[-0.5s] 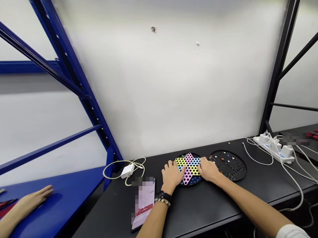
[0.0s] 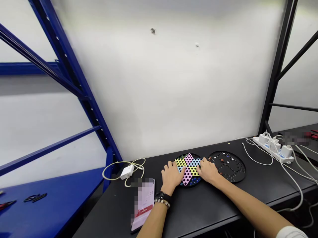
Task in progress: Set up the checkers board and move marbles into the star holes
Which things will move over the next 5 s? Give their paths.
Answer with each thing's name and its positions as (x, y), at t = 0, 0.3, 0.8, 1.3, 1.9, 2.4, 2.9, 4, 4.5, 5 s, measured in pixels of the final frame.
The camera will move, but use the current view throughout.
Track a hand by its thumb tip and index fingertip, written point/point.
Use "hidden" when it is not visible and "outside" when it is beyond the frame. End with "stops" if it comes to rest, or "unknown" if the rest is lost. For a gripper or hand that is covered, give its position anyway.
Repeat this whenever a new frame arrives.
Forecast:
round Chinese checkers board with colorful star: (188, 170) (188, 170) (188, 170) (188, 170) (188, 170) (188, 170) (189, 171) (191, 174) (191, 178) (191, 178)
left hand: (183, 166)/(175, 164) (183, 166)/(175, 163) (183, 167)/(175, 163) (182, 167)/(175, 163) (182, 166)/(175, 163) (182, 166)/(175, 163) (183, 167)/(177, 162) (184, 169)/(184, 162) stops
right hand: (198, 165)/(200, 165) (199, 165)/(200, 167) (199, 165)/(200, 169) (198, 164)/(200, 170) (198, 163)/(200, 170) (196, 166)/(198, 171) (199, 175)/(203, 178) (209, 154)/(209, 154) (188, 160)/(189, 160) (188, 160)/(189, 161)

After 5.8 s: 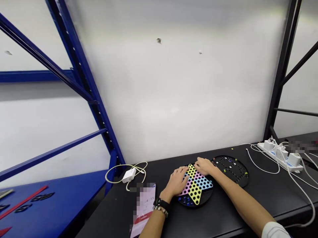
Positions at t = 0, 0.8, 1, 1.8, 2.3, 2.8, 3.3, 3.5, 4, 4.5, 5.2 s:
right hand: (195, 164)/(197, 169) (196, 163)/(199, 169) (195, 164)/(198, 169) (198, 166)/(200, 172) (198, 166)/(199, 171) (196, 166)/(199, 171) (194, 163)/(198, 168) (204, 155)/(206, 162) (204, 160)/(202, 158) (196, 166)/(193, 164) (200, 167)/(199, 169)

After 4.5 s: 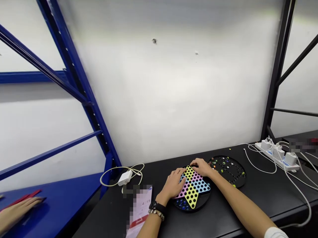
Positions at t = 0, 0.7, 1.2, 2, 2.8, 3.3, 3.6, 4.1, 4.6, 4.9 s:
left hand: (185, 177)/(187, 170) (186, 177)/(188, 170) (186, 177)/(188, 170) (184, 177)/(183, 173) (185, 172)/(184, 171) (185, 170)/(184, 175) (185, 169)/(181, 176) (181, 157)/(178, 170) (203, 160)/(203, 162) (179, 171)/(181, 174)
right hand: (194, 167)/(190, 165) (197, 169)/(196, 170) (193, 164)/(201, 171) (202, 157)/(201, 158) (186, 186)/(186, 167) (186, 186)/(186, 167) (186, 186)/(186, 167) (188, 166)/(188, 164) (198, 156)/(198, 162) (200, 155)/(203, 162)

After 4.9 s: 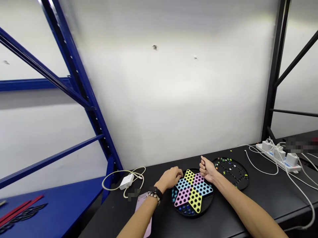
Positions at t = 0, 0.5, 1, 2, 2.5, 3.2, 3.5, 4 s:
round Chinese checkers board with colorful star: (192, 192) (192, 192) (192, 192) (191, 191) (190, 181) (191, 183) (190, 182) (188, 183)
left hand: (180, 174)/(182, 177) (172, 180)/(178, 182) (181, 167)/(183, 168) (179, 194)/(176, 187) (179, 178)/(176, 175) (177, 178)/(178, 181) (175, 176)/(175, 179) (201, 160)/(201, 163)
right hand: (201, 156)/(204, 164) (200, 158)/(201, 165) (200, 157)/(199, 166) (212, 159)/(215, 163) (195, 174)/(197, 175) (196, 174)/(198, 173) (196, 173)/(198, 173) (197, 158)/(193, 166)

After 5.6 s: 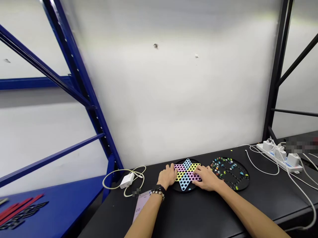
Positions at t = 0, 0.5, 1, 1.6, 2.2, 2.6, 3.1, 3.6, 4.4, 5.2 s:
round Chinese checkers board with colorful star: (186, 175) (187, 175) (186, 174) (186, 174) (186, 174) (186, 174) (186, 174) (190, 184) stops
left hand: (176, 168)/(173, 167) (176, 168)/(172, 176) (200, 155)/(199, 164) (207, 176)/(205, 164) (207, 226)/(208, 195) (205, 224)/(208, 195) (197, 208)/(194, 188) (199, 212)/(202, 207) stops
right hand: (193, 181)/(194, 176) (194, 181)/(194, 177) (203, 156)/(198, 165) (215, 157)/(217, 163) (198, 214)/(192, 194) (198, 219)/(193, 194) (200, 214)/(196, 196) (208, 191)/(209, 194) (241, 155)/(237, 158) (231, 164)/(232, 163)

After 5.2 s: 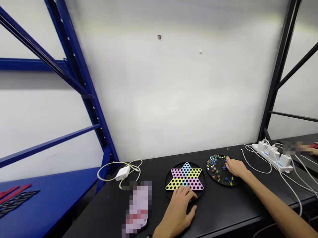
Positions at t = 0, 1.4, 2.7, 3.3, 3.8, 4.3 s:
right hand: (226, 163)/(227, 162) (214, 159)/(214, 158) (212, 158)/(212, 158) (190, 164)/(190, 163) (186, 168)/(186, 167) (217, 154)/(214, 153)

